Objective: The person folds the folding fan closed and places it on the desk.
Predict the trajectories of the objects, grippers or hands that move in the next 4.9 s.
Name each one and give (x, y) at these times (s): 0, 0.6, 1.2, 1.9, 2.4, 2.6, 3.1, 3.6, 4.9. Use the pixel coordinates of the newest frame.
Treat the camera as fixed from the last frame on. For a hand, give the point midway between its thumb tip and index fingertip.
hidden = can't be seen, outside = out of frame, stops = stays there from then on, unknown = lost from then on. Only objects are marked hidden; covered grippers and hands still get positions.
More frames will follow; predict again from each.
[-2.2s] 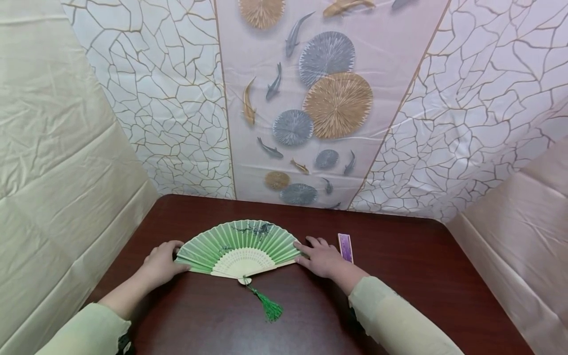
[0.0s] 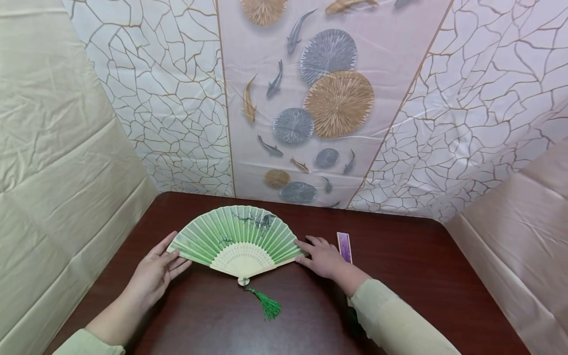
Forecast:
green folding fan with tassel: (241, 240) (243, 235) (248, 229) (265, 225) (270, 225) (271, 224) (274, 227) (277, 230) (291, 232)
left hand: (185, 239) (185, 234) (186, 231) (200, 227) unknown
right hand: (301, 248) (305, 242) (320, 236) (341, 237) (347, 236) (348, 236) (349, 236) (349, 234) (349, 226)

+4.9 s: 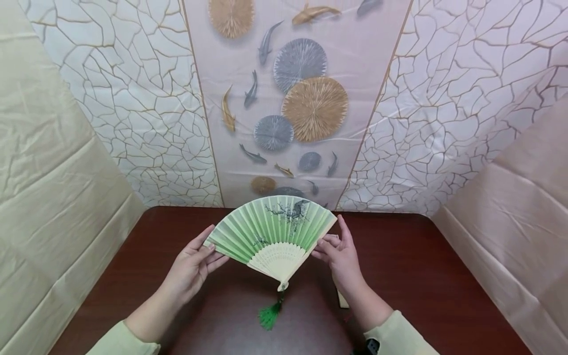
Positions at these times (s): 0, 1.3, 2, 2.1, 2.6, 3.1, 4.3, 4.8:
green folding fan with tassel: (277, 237) (278, 241) (277, 244) (278, 244) (278, 247) (279, 250) (280, 253) (280, 255)
left hand: (222, 235) (231, 232) (236, 227) (237, 227) (251, 231) (263, 234) (274, 239) (280, 244)
right hand: (334, 227) (319, 232) (316, 234) (316, 235) (311, 235) (308, 238) (303, 239) (301, 241)

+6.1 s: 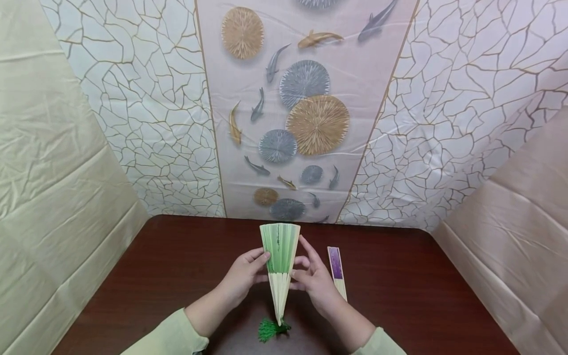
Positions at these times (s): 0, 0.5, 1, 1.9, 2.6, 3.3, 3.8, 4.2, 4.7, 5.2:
green folding fan with tassel: (280, 267) (280, 269) (279, 272) (277, 275) (278, 277) (276, 274) (280, 277) stops
right hand: (300, 252) (300, 253) (295, 256) (289, 260) (286, 262) (285, 270) (289, 274) stops

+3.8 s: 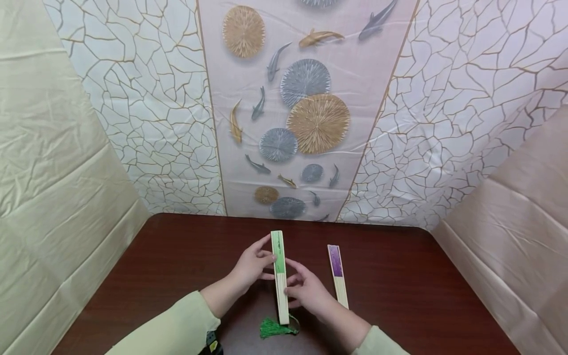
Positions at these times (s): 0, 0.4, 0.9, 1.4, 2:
left hand: (280, 243) (285, 251) (287, 254) stops

